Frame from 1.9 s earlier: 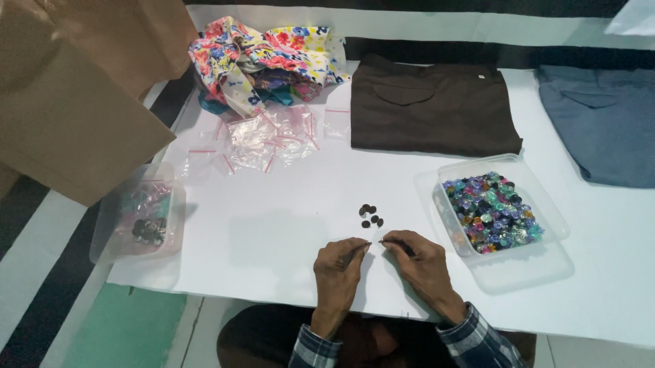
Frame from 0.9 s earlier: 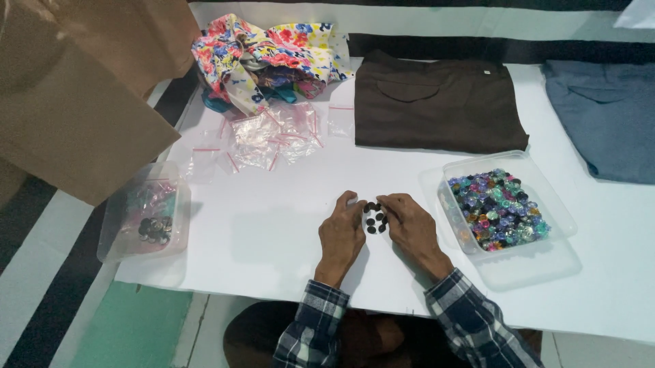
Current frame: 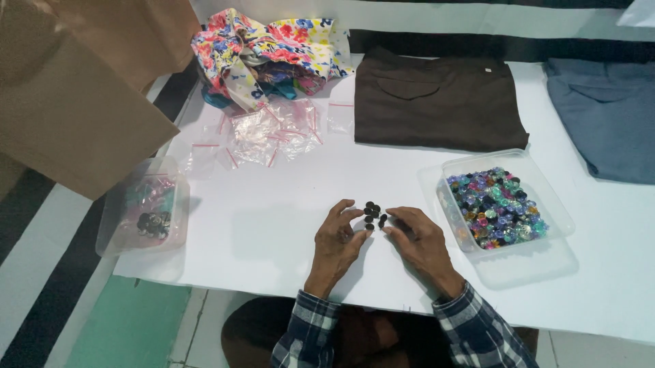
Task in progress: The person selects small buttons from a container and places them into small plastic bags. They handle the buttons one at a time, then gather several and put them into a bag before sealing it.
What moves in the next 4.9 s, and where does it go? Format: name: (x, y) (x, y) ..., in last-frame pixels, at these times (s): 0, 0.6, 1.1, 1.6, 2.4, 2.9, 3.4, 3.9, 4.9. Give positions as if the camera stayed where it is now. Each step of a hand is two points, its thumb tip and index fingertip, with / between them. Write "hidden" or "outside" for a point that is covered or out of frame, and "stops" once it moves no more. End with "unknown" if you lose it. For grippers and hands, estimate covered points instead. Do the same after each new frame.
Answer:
small clear zip bag: hidden hidden hidden (276, 167) (259, 156) (273, 150) (336, 166) (378, 183) (394, 185)
left hand: (368, 232)/(363, 216) (370, 231)/(359, 215) (372, 231)/(358, 216) (296, 179)/(290, 172) (257, 167)/(259, 164) (270, 145)/(264, 142) (323, 157)/(323, 156) (364, 175)/(360, 170) (390, 199)/(391, 190)
right hand: (387, 225)/(388, 210) (382, 227)/(388, 209) (381, 227)/(387, 209) (345, 188)/(342, 182) (275, 175)/(267, 160) (284, 145)/(278, 147) (350, 165)/(345, 160) (384, 185)/(388, 185) (399, 195)/(389, 189)

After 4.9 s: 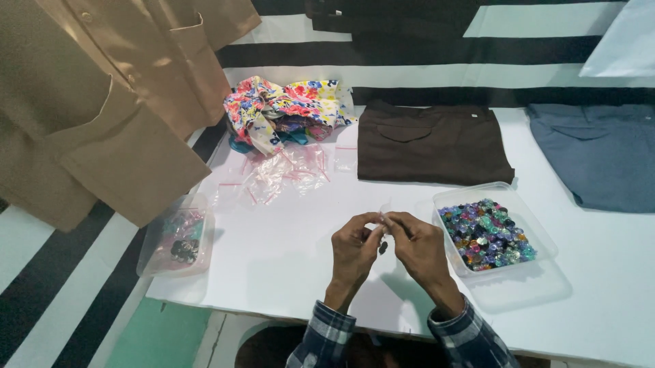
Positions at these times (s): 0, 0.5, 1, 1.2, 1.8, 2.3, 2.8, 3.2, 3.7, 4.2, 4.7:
small clear zip bag: (385, 215) (386, 222) (384, 224) (379, 220) (371, 215) (356, 217) (362, 207) (369, 214) (364, 224) (355, 230) (355, 224)
left hand: (383, 228)/(383, 220) (389, 228)/(387, 220) (378, 228)/(378, 220) (375, 222)/(381, 220) (359, 227)/(360, 214) (351, 218)/(352, 213) (351, 207)/(354, 201) (354, 211)/(360, 207) (351, 214)/(356, 212) (341, 221)/(346, 216) (344, 218)/(348, 210)
right hand: (389, 223)/(380, 218) (393, 225)/(390, 220) (383, 235)/(381, 231) (380, 228)/(377, 226) (391, 204)/(394, 204) (363, 219)/(373, 205) (371, 212)/(368, 204) (382, 223)/(374, 219) (379, 233)/(367, 214) (391, 251)/(380, 246) (385, 250)/(381, 247)

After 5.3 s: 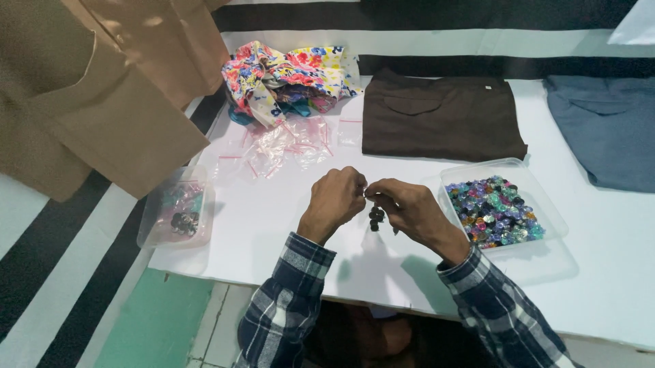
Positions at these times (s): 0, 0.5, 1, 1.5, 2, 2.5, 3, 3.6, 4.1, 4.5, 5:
small black button: (387, 228) (387, 228) (390, 228) (393, 229) (386, 197) hidden hidden hidden hidden hidden hidden
small black button: (375, 227) (375, 227) (375, 227) (375, 227) (375, 227) (375, 227) (374, 226) (377, 198) hidden hidden hidden
small black button: (374, 223) (374, 223) (374, 223) (374, 223) (374, 223) (374, 223) (374, 223) (374, 223) (374, 223) (375, 223) (377, 199)
left hand: (364, 196)/(361, 189) (364, 195)/(363, 195) (360, 197)/(369, 192) (355, 192)/(361, 188) (356, 195)/(363, 187) (359, 191)/(366, 189) (352, 184)/(357, 191) (359, 192)/(365, 194) (353, 187)/(360, 191) (350, 186)/(355, 194) (361, 190)/(366, 197)
right hand: (375, 199)/(365, 191) (379, 199)/(371, 194) (381, 212)/(380, 209) (397, 234)/(394, 226) (391, 199)/(384, 189) (382, 190)/(372, 187) (379, 233)/(374, 226) (383, 201)/(377, 194) (392, 196)/(383, 189) (383, 226)/(373, 221) (384, 202)/(378, 196)

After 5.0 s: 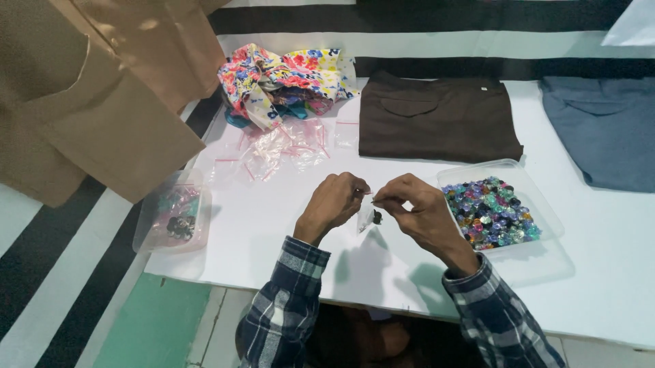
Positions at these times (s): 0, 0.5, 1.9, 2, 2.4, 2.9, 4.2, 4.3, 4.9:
small clear zip bag: (365, 213) (357, 209) (359, 212) (352, 210) (354, 210) (362, 214) (357, 216) (359, 218) (346, 213)
small black button: (377, 220) (377, 220) (364, 191) hidden hidden hidden hidden hidden hidden
small black button: (378, 215) (378, 215) (378, 215) (378, 215) (380, 215) (370, 203) hidden hidden hidden
left hand: (358, 191)/(363, 198) (349, 189)/(355, 195) (350, 190)/(356, 197) (345, 188)/(351, 194) (347, 189)/(353, 196) (355, 192)/(362, 195) (351, 194)/(358, 197) (354, 197)/(360, 199) (340, 193)/(349, 195)
right hand: (380, 202)/(374, 197) (382, 199)/(373, 193) (379, 197)/(365, 193) (387, 198)/(378, 195) (381, 216)/(378, 209) (376, 204)/(369, 198) (378, 206)/(372, 202) (372, 203)/(365, 203) (378, 211)/(374, 202)

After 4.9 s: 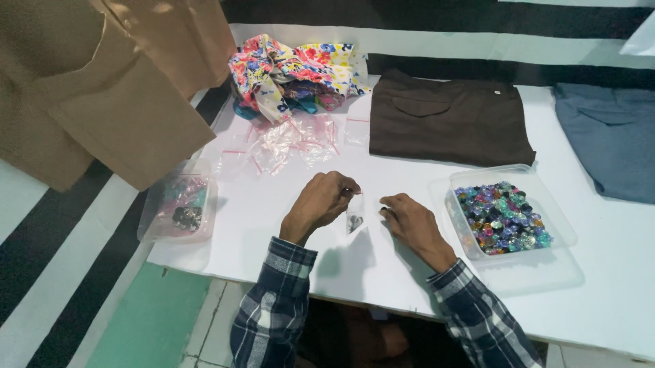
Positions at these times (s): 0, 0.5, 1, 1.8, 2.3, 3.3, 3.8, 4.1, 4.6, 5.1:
small clear zip bag: (354, 213) (363, 215) (368, 214) (374, 213) (377, 216) (379, 198) (367, 203) (371, 208) (363, 206) (355, 207)
left hand: (349, 191)/(357, 194) (359, 192)/(366, 195) (362, 191)/(366, 199) (371, 201)/(371, 195) (376, 202)/(378, 200) (361, 200)/(369, 189) (363, 214)/(341, 186) (364, 211)/(356, 196) (353, 205)/(347, 197) (344, 206)/(340, 202)
right hand: (385, 212)/(382, 202) (390, 202)/(383, 194) (389, 194)/(383, 184) (378, 205)/(377, 194) (383, 201)/(381, 199) (413, 174)/(391, 188) (374, 208)/(374, 197) (376, 215)/(379, 196) (375, 213)/(382, 192) (369, 206)/(372, 200)

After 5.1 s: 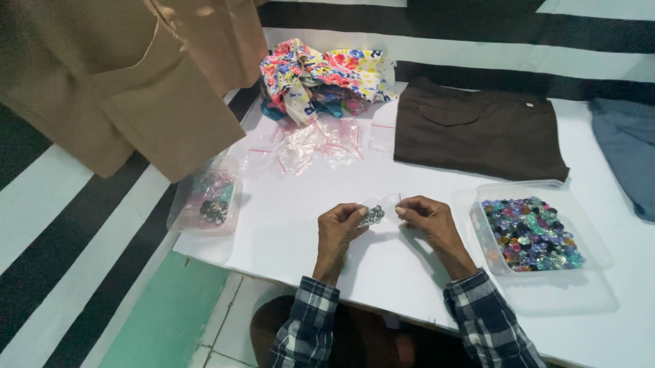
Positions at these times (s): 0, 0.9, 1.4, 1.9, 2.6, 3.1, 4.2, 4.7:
small clear zip bag: (381, 212) (247, 208) (208, 209) (197, 212) (194, 211) hidden hidden hidden
left hand: (370, 210)/(366, 205) (238, 234)/(239, 226) (204, 221)/(194, 212) (205, 229)/(203, 224) (192, 230)/(197, 235) (231, 224)/(231, 214) (509, 240)/(528, 232) (505, 236)/(514, 230)
right hand: (395, 212)/(398, 205) (257, 197)/(259, 181) (212, 191)/(203, 172) (208, 216)/(207, 207) (216, 214)/(209, 203) (246, 203)/(245, 191) (571, 250)/(556, 244) (542, 256)/(537, 236)

